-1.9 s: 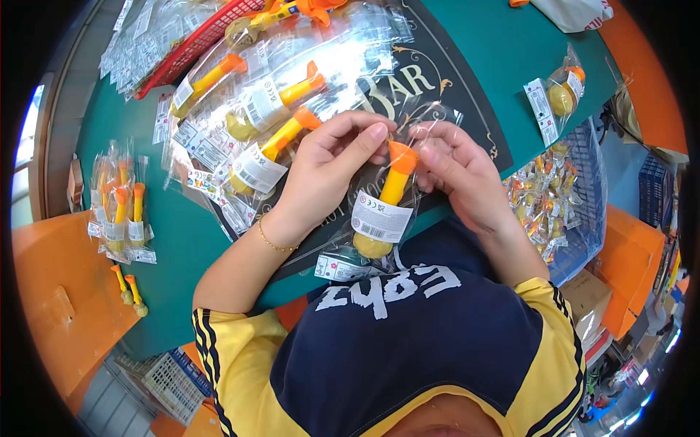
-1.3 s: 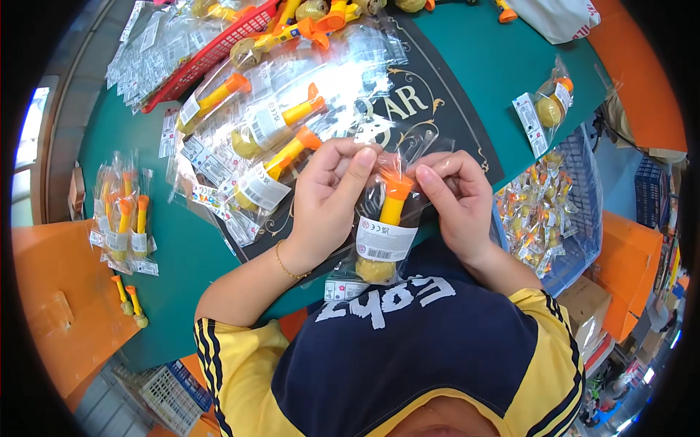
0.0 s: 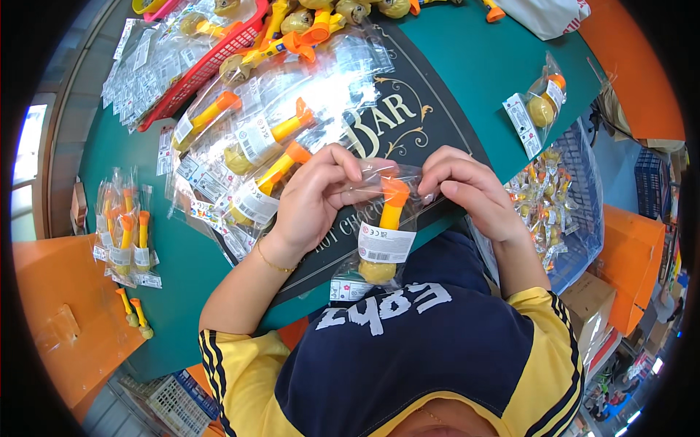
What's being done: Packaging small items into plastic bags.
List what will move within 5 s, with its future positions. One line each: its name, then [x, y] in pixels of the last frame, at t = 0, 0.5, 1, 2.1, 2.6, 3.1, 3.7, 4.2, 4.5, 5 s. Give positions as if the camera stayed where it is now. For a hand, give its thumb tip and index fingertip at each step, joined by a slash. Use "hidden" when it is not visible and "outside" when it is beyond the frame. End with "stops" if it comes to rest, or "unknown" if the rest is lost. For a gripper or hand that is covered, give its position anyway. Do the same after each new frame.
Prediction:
bagged yellow and orange toy: [386, 232] [414, 211] [509, 96] stops
bagged yellow and orange toy: [265, 189] [265, 189] [286, 183] [344, 233] [330, 228] [352, 234] [362, 253] [344, 266] [350, 259] [352, 260]
left hand: [343, 158]/[349, 172] [357, 169]/[354, 131] [294, 191]/[280, 174] [362, 187]/[359, 184] [350, 176]/[346, 176] [356, 179]/[351, 174] [371, 194]/[364, 186] [379, 197]/[373, 191] [364, 179]/[373, 181] [371, 185]/[380, 180]
right hand: [441, 185]/[428, 197] [447, 172]/[457, 150] [536, 110]/[552, 94] [393, 218]/[382, 187] [391, 198]/[378, 184] [400, 210]/[393, 196] [404, 233]/[387, 207] [384, 248]/[370, 218] [394, 224]/[383, 199] [393, 181]/[388, 168]

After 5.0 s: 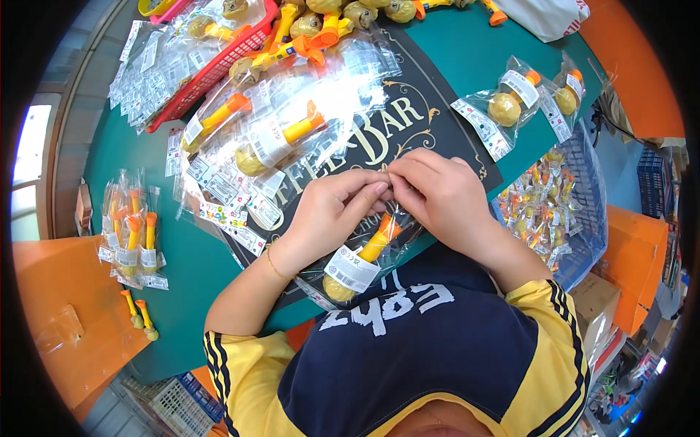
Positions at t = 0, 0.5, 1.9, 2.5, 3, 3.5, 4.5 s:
bagged yellow and orange toy: [361, 260] [358, 242] [371, 252] [375, 249] [379, 239] [368, 232] [425, 161]
left hand: [379, 187]/[388, 182] [348, 158]/[361, 157] [354, 163]/[368, 158] [385, 196]/[383, 186] [364, 171]/[373, 170] [349, 167]/[353, 172] [315, 154]/[303, 125]
right hand: [400, 183]/[396, 170] [513, 226]/[513, 222] [415, 214]/[411, 204] [411, 203]/[413, 200] [431, 187]/[421, 169] [435, 203]/[416, 208] [446, 119]/[452, 95]

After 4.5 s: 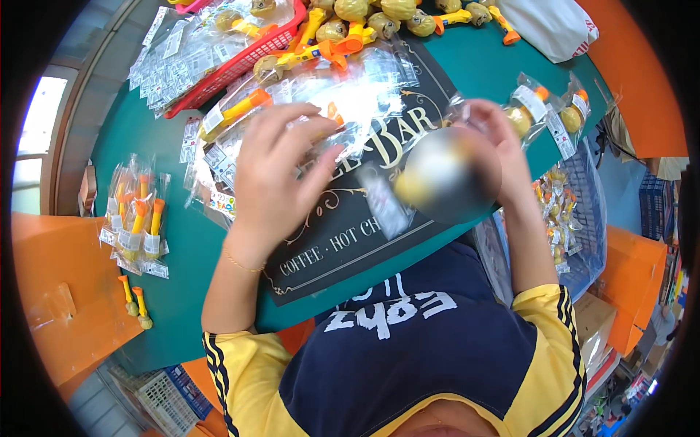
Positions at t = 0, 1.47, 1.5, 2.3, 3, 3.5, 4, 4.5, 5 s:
bagged yellow and orange toy: [437, 169] [506, 117] stops
bagged yellow and orange toy: [308, 129] [380, 224] [380, 225] [363, 249] [355, 256] [359, 258] [361, 262] [361, 246] [356, 237]
left hand: [335, 152]/[328, 123] [411, 248]/[402, 170] [410, 248]/[401, 170] [390, 208]/[381, 206] [399, 197]/[392, 186] [393, 192]/[398, 187] [393, 195]/[397, 190] [375, 167]/[381, 165] [361, 151]/[369, 151]
right hand: [460, 130]/[466, 108] [422, 222]/[412, 197] [421, 226]/[412, 200] [409, 237]/[406, 213] [418, 244]/[417, 235] [421, 199]/[425, 193] [419, 192]/[424, 188] [521, 251]/[524, 245] [486, 259]/[490, 254]

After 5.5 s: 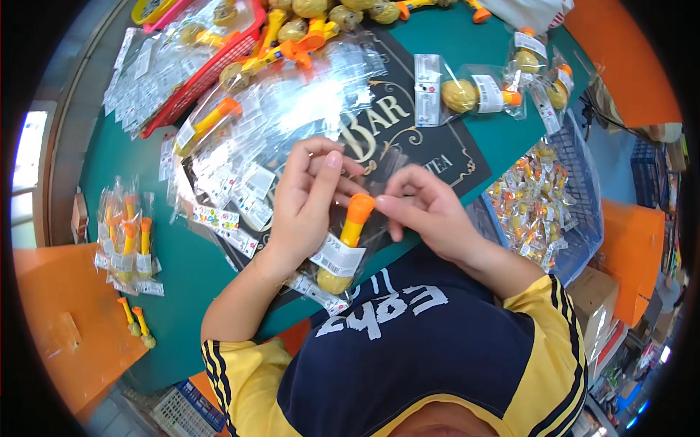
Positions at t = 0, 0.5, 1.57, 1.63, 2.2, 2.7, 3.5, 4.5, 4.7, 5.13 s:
bagged yellow and orange toy: [343, 245] [352, 229] [352, 235] [352, 236] [345, 226] [367, 156] hidden hidden hidden hidden
bagged yellow and orange toy: [203, 126] [203, 126] [203, 126] [203, 126] [203, 126] [203, 126] [224, 132] [360, 227] [360, 223] [358, 234]
left hand: [334, 158]/[340, 147] [347, 170]/[353, 165] [327, 170]/[322, 183] [327, 170]/[323, 181] [339, 173]/[343, 155] [304, 145]/[293, 106] [229, 154]/[219, 129] [386, 243]/[373, 154] [396, 248]/[378, 156] [380, 291]/[395, 239]
right hand: [385, 203]/[389, 198] [394, 187]/[401, 192] [407, 201]/[401, 214] [410, 203]/[401, 217] [427, 215]/[414, 211] [346, 210]/[339, 161] [558, 133]/[575, 118] [417, 213]/[389, 193] [410, 211]/[390, 191] [406, 224]/[391, 207]

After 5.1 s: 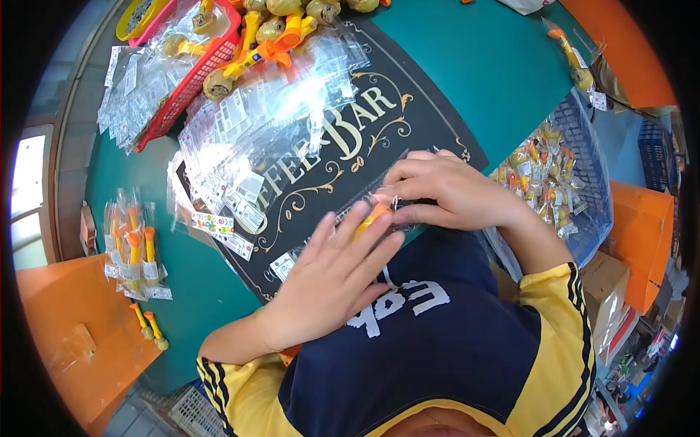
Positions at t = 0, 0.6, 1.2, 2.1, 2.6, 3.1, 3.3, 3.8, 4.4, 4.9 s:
bagged yellow and orange toy: [352, 232] [337, 249] [336, 248] [348, 245] [342, 230] [348, 233] [343, 233] stops
thin clear adhesive backing strip: hidden hidden [389, 171] [445, 158] hidden hidden hidden hidden hidden hidden
left hand: [378, 288]/[389, 235] [340, 304]/[334, 303] [383, 190]/[381, 182] [360, 170]/[368, 161] [323, 149]/[335, 140] [325, 154]/[335, 142] [325, 155]/[334, 140] [337, 151]/[345, 150] [332, 152]/[335, 143] [337, 158]/[337, 146]
right hand: [401, 220]/[386, 202] [394, 234]/[375, 212] [397, 225]/[398, 212] [479, 136]/[477, 128] [485, 214]/[482, 209] [402, 194]/[404, 191] [380, 175]/[380, 173] [386, 159]/[384, 160] [374, 169]/[372, 160] [371, 166]/[369, 161]

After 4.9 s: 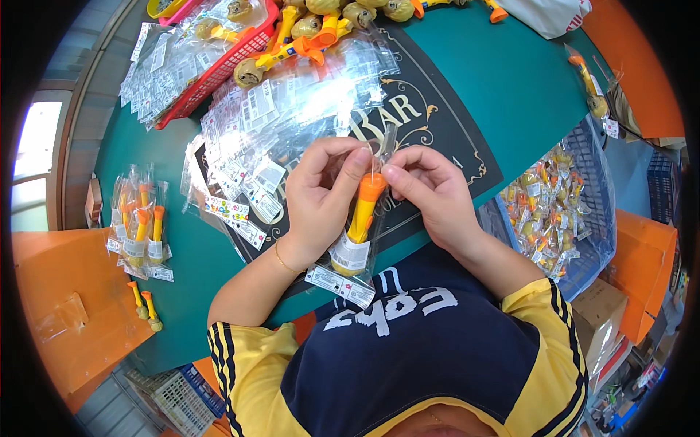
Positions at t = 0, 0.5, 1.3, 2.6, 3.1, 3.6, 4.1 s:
bagged yellow and orange toy: [358, 227] [370, 221] [377, 217] [364, 223] [372, 221] [387, 216] [576, 195]
left hand: [361, 159]/[362, 148] [342, 143]/[345, 139] [358, 146]/[370, 140] [367, 151]/[375, 141] [366, 159]/[381, 162] [371, 148]/[387, 146] [189, 169]/[143, 139]
right hand: [392, 170]/[391, 165] [411, 163]/[408, 160] [408, 158]/[408, 151] [429, 213]/[406, 205] [445, 173]/[433, 150] [444, 165]/[430, 148] [578, 169]/[570, 136]

